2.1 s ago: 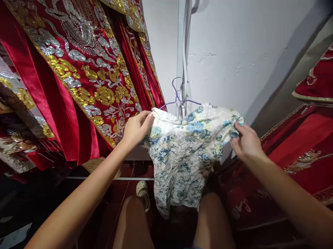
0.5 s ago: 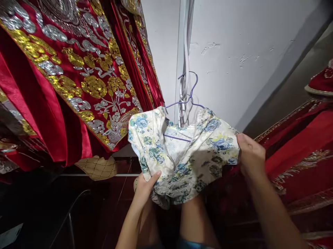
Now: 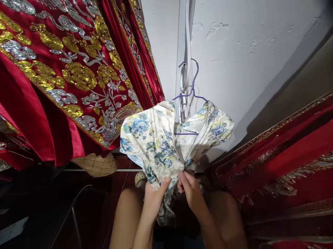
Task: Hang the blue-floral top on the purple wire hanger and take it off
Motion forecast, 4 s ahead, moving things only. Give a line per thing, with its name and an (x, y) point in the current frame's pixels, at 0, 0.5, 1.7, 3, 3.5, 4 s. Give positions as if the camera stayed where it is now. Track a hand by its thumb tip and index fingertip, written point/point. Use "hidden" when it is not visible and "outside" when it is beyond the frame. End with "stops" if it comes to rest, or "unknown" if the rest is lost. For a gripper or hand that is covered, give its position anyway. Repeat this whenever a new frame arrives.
white top with blue floral print: (169, 149) (185, 148) (193, 155) (194, 198) (194, 195) (171, 169)
left hand: (171, 177)/(169, 170) (184, 187)/(185, 182) (197, 121)/(200, 117) (196, 174)/(199, 179) (180, 213)/(182, 211) (150, 176)/(148, 183)
right hand: (179, 173)/(180, 187) (189, 186)/(189, 203) (203, 119)/(199, 133) (209, 181)/(192, 198) (195, 164)/(195, 165) (186, 123)/(184, 126)

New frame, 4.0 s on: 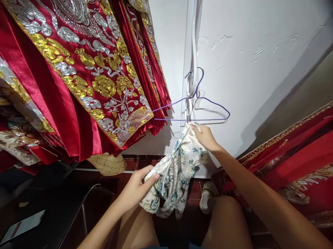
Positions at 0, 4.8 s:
white top with blue floral print: (178, 169) (170, 147)
purple wire hanger: (195, 99) (186, 100)
left hand: (159, 175)/(156, 182) (164, 178)/(159, 172)
right hand: (192, 126)/(190, 129) (189, 174)/(190, 184)

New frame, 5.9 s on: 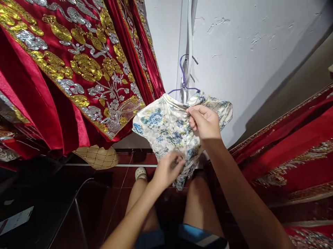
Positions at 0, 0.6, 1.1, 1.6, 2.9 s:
white top with blue floral print: (177, 135) (172, 130) (192, 143) (205, 188) (173, 149)
left hand: (185, 161)/(186, 158) (135, 90)/(141, 94) (164, 142)/(165, 144) (212, 170)/(218, 172) (160, 106)/(160, 105)
right hand: (188, 108)/(187, 113) (183, 133)/(186, 137) (202, 167)/(208, 177) (210, 161)/(191, 172) (194, 121)/(195, 127)

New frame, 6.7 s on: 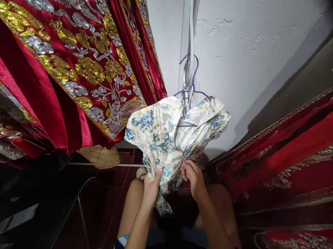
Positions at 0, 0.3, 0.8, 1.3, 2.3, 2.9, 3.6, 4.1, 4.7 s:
white top with blue floral print: (172, 142) (173, 144) (191, 140) (184, 139) (180, 135) (191, 144) (187, 184) (179, 158) (185, 145)
purple wire hanger: (192, 92) (194, 91) (194, 91) (194, 91) (194, 91) (194, 91) (194, 91) (194, 91) (203, 89)
left hand: (162, 168)/(160, 163) (164, 172)/(161, 167) (189, 175)/(190, 175) (187, 176)/(188, 180) (172, 102)/(172, 105) (147, 138)/(145, 138) (198, 156)/(199, 155) (161, 153)/(157, 161) (153, 122)/(155, 124)
right hand: (182, 161)/(182, 168) (183, 159)/(184, 169) (191, 175)/(191, 186) (196, 104)/(195, 111) (185, 129)/(187, 135) (196, 152)/(198, 161) (194, 164)/(181, 169) (193, 117)/(191, 116) (214, 122)/(220, 128)

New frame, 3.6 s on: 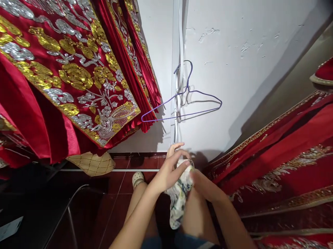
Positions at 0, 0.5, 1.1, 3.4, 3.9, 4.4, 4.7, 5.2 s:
white top with blue floral print: (180, 192) (172, 164) (178, 150) (124, 179) (153, 158) (166, 149) (162, 147) (173, 143)
purple wire hanger: (186, 93) (186, 93) (194, 95) (156, 104) (173, 97) (180, 95) (176, 95) (176, 98)
left hand: (190, 161)/(192, 160) (154, 159)/(150, 167) (145, 128)/(148, 129) unknown
right hand: (186, 170)/(174, 176) (186, 121)/(184, 120) (207, 126)/(213, 132) (186, 247)/(182, 204) unknown

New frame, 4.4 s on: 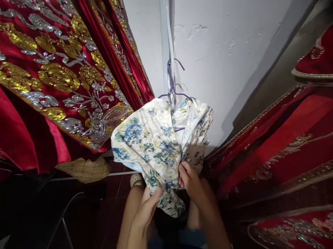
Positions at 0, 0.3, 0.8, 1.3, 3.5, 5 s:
white top with blue floral print: (162, 149) (158, 147) (169, 143) (171, 148) (193, 181) (178, 155)
right hand: (178, 164)/(180, 176) (171, 164)/(174, 174) (173, 167)/(172, 177) (171, 116)/(168, 123) (199, 164)/(182, 173) (193, 132)/(199, 137)

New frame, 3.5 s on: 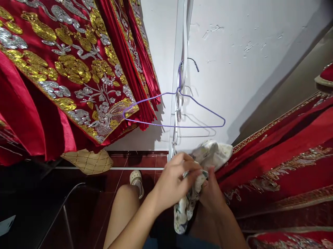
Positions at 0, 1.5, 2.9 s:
white top with blue floral print: (195, 183) (181, 156) (183, 149)
purple wire hanger: (178, 95) (187, 95) (177, 94)
left hand: (201, 174)/(207, 175) (155, 122)/(156, 123) (146, 109)/(147, 115)
right hand: (203, 167)/(183, 174) (199, 133)/(204, 139) unknown

